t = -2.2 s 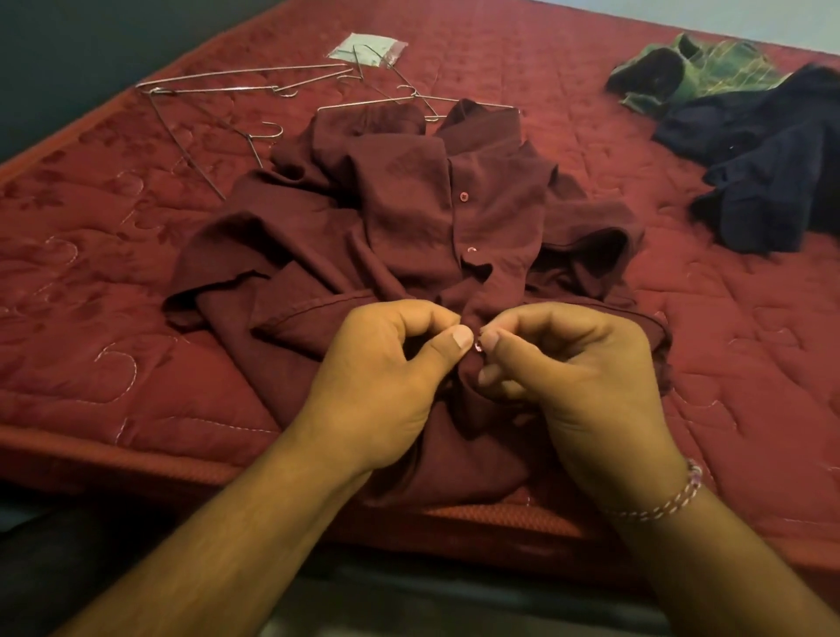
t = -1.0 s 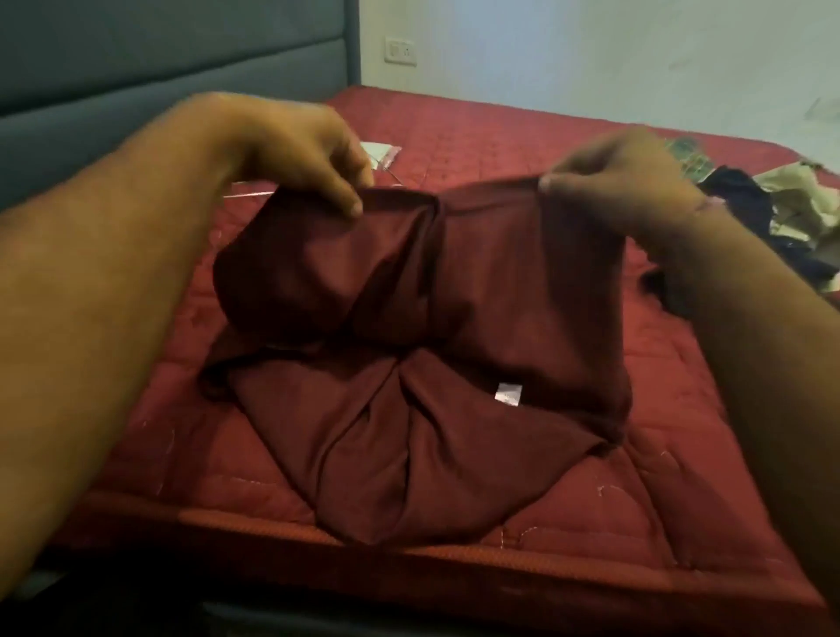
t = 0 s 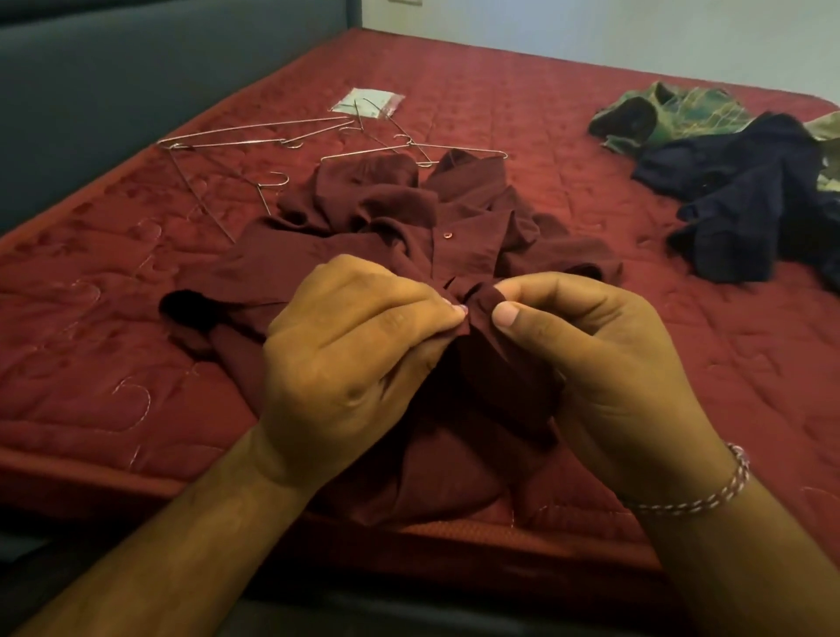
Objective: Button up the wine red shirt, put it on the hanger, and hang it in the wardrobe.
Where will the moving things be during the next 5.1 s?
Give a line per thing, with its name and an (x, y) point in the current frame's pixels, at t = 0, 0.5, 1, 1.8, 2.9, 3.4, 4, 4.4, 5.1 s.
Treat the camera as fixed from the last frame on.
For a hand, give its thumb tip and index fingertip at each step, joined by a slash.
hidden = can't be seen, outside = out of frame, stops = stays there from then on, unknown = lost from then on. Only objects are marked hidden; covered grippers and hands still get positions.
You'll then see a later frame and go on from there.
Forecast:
wine red shirt: (420, 315) (418, 319) (415, 319) (417, 315) (414, 325) (397, 324) (418, 379) (418, 368) (418, 347)
left hand: (445, 316)/(439, 310) (438, 310)/(441, 308) (444, 319)/(449, 319) (458, 351)/(456, 332) (403, 308)/(409, 301) (435, 379)/(433, 364) (417, 277)/(419, 260) (411, 157)/(368, 146) (375, 173)/(404, 184)
right hand: (497, 319)/(488, 306) (472, 332)/(479, 318) (475, 335)/(482, 320) (476, 354)/(475, 338) (505, 318)/(502, 316) (491, 226)/(485, 215) (448, 277)/(473, 300) (445, 218)/(475, 225) (510, 200)/(478, 203)

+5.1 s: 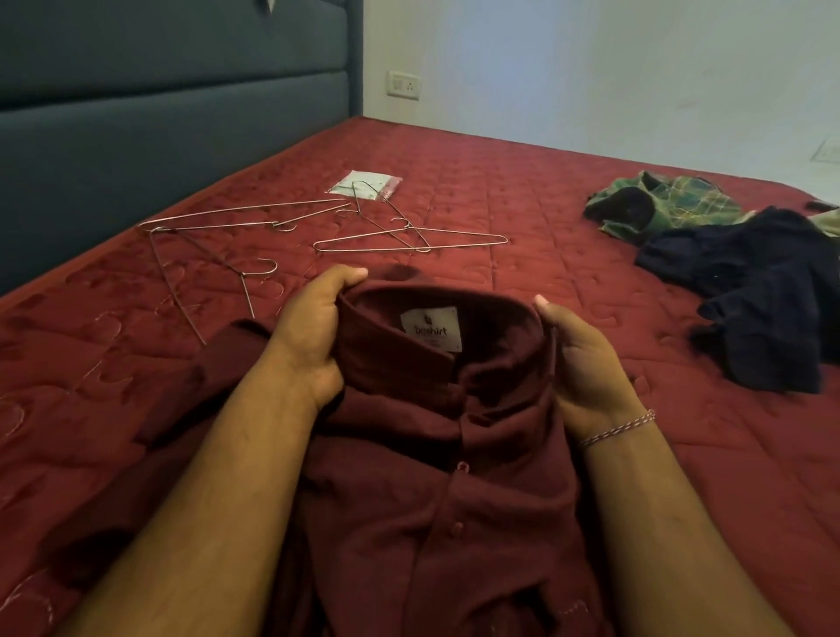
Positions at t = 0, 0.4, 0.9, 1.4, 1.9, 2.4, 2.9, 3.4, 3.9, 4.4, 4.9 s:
wine red shirt: (420, 486) (421, 504) (424, 505) (415, 493) (399, 486) (397, 464) (386, 448) (394, 461) (422, 455) (426, 450) (473, 461)
metal wire hanger: (210, 285) (210, 285) (210, 285) (210, 285) (234, 263) (126, 88) (152, 59) (317, 262) (365, 266) (348, 247) (527, 311)
left hand: (372, 276)/(404, 286) (372, 293)/(389, 297) (360, 273)/(363, 261) (294, 252)/(306, 248) (252, 326)/(242, 296) (209, 195)/(160, 142) (194, 137)/(185, 116) (271, 256)/(292, 290) (353, 265)/(330, 291) (344, 267)/(309, 284) (504, 313)/(483, 331)
right hand: (526, 308)/(489, 308) (510, 314)/(524, 286) (507, 307)/(519, 307) (479, 324)/(493, 292) (483, 333)/(481, 299) (491, 338)/(496, 283) (492, 339)/(493, 288) (523, 328)/(503, 259) (575, 309)/(546, 267) (590, 299)/(558, 258) (561, 273)/(556, 292)

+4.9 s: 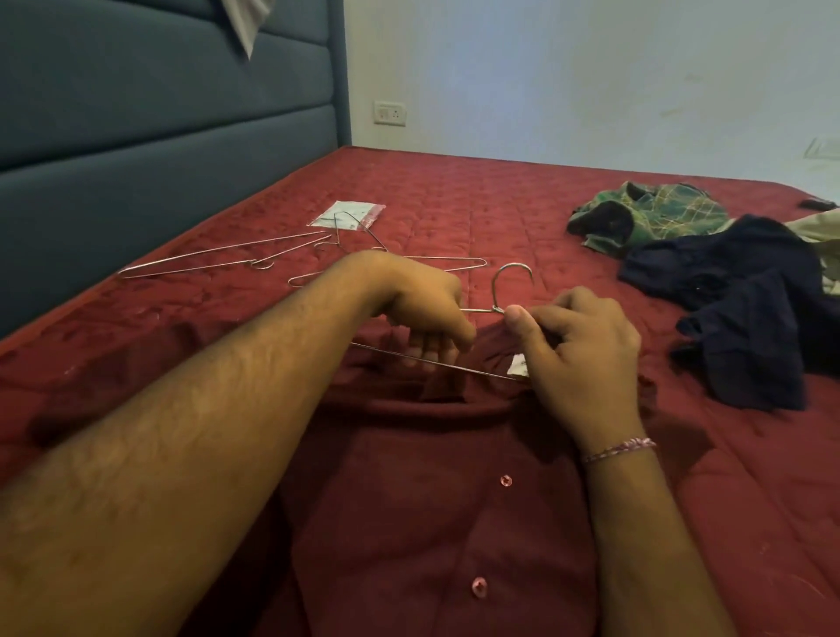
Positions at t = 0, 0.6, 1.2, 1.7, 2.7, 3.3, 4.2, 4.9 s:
wine red shirt: (433, 506) (442, 510) (459, 496) (410, 483) (411, 503) (400, 505) (416, 498) (418, 502)
metal wire hanger: (486, 344) (499, 359) (559, 333) (530, 337) (464, 359) (457, 359) (441, 357) (441, 357)
left hand: (463, 347)/(444, 365) (476, 313)/(481, 290) (491, 352)/(473, 351) (354, 292)/(345, 272) (405, 333)/(375, 284) (394, 376)/(401, 356) (452, 340)/(453, 346) (451, 341)/(454, 353)
right hand: (512, 306)/(516, 322) (501, 297)/(510, 326) (570, 279)/(570, 312) (538, 298)/(543, 328) (495, 318)/(533, 315) (516, 341)/(555, 329) (499, 341)/(551, 318) (456, 355)/(467, 347)

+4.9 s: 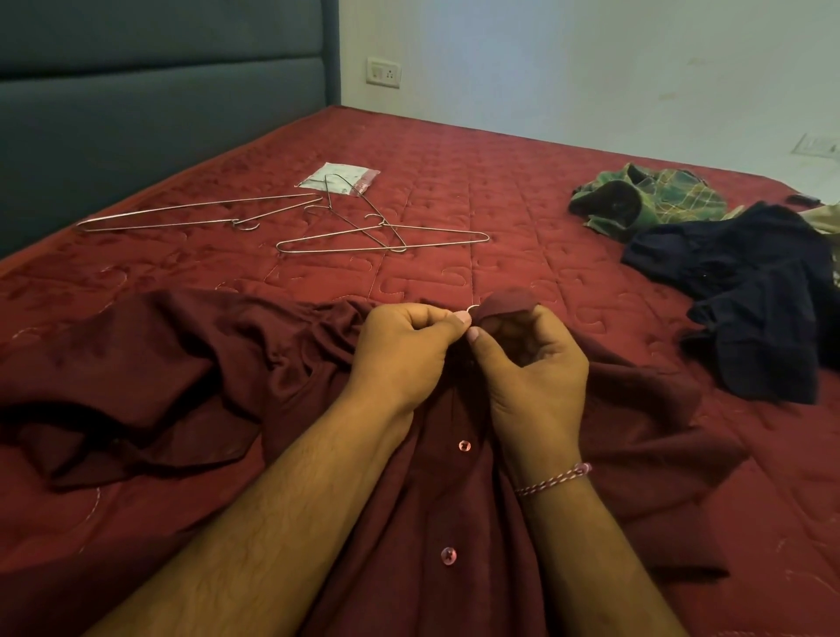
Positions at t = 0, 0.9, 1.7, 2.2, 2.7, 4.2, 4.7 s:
metal wire hanger: (472, 322) (472, 322) (472, 322) (472, 322) (475, 345) hidden hidden
left hand: (467, 318)/(471, 333) (458, 353)/(456, 372) (481, 352)/(479, 339) (480, 359)/(476, 348) (488, 386)/(487, 374) unknown
right hand: (471, 334)/(484, 326) (462, 370)/(488, 357) (490, 360)/(511, 345) (496, 365)/(489, 337) (481, 314)/(482, 319) unknown

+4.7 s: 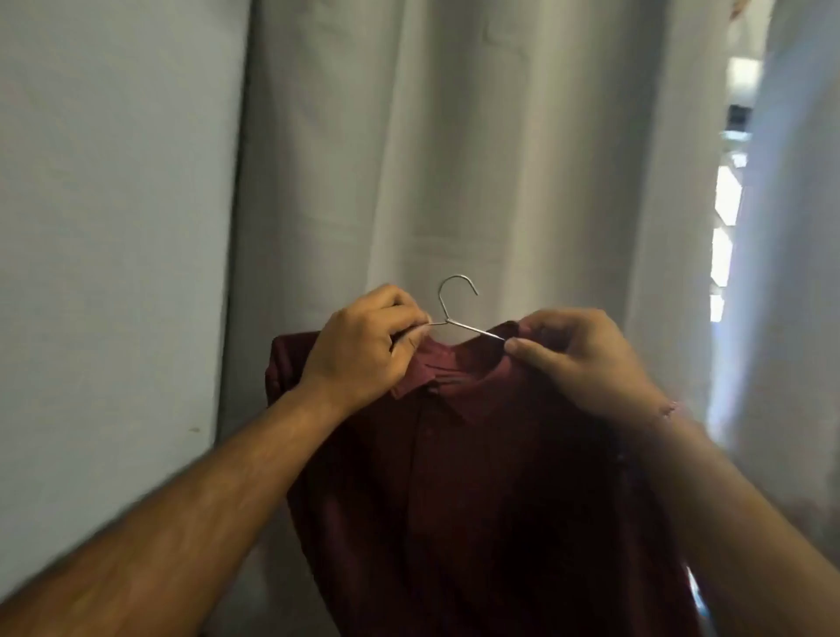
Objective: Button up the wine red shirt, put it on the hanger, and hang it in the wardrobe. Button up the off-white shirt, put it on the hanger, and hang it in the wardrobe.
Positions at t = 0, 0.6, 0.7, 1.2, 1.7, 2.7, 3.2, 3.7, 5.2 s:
wine red shirt: (479, 506) outside outside outside outside outside outside outside hidden
metal wire hanger: (449, 335) outside outside outside hidden outside outside hidden hidden
left hand: (426, 326)/(425, 324) outside outside unknown
right hand: (504, 343)/(512, 347) (93, 261)/(93, 273) (54, 246)/(39, 267) outside outside outside outside unknown

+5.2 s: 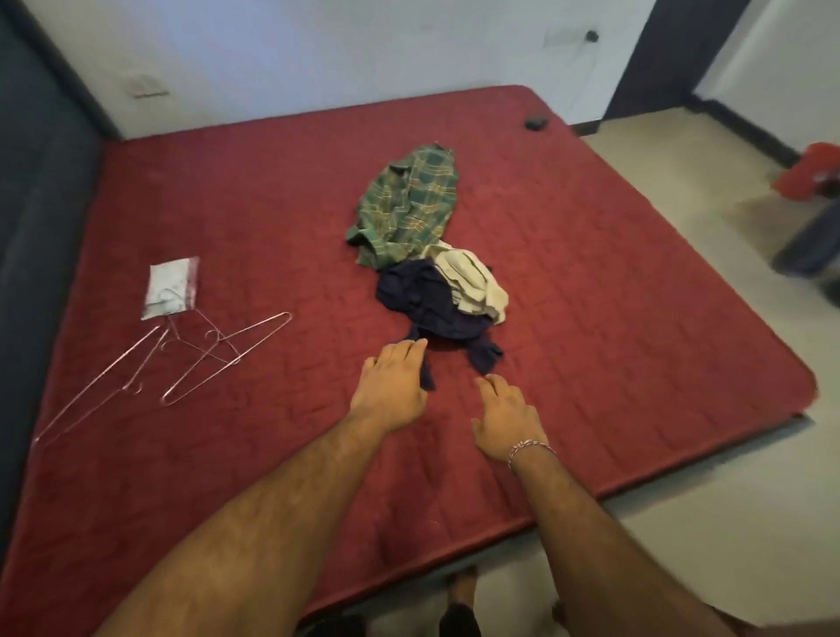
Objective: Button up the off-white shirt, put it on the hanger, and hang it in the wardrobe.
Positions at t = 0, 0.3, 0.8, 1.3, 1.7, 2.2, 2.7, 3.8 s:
off-white shirt: (470, 280) (470, 280) (470, 280) (467, 266) (472, 255) (460, 67) (350, 64) (13, 193)
left hand: (417, 388)/(421, 339) (414, 360)/(416, 313) (433, 322)/(433, 281) (431, 327)/(426, 293) (432, 287)/(428, 257) outside unknown
right hand: (471, 420)/(478, 378) (465, 372)/(466, 337) (473, 329)/(477, 309) (473, 316)/(463, 310) (487, 233)/(480, 224) outside outside unknown

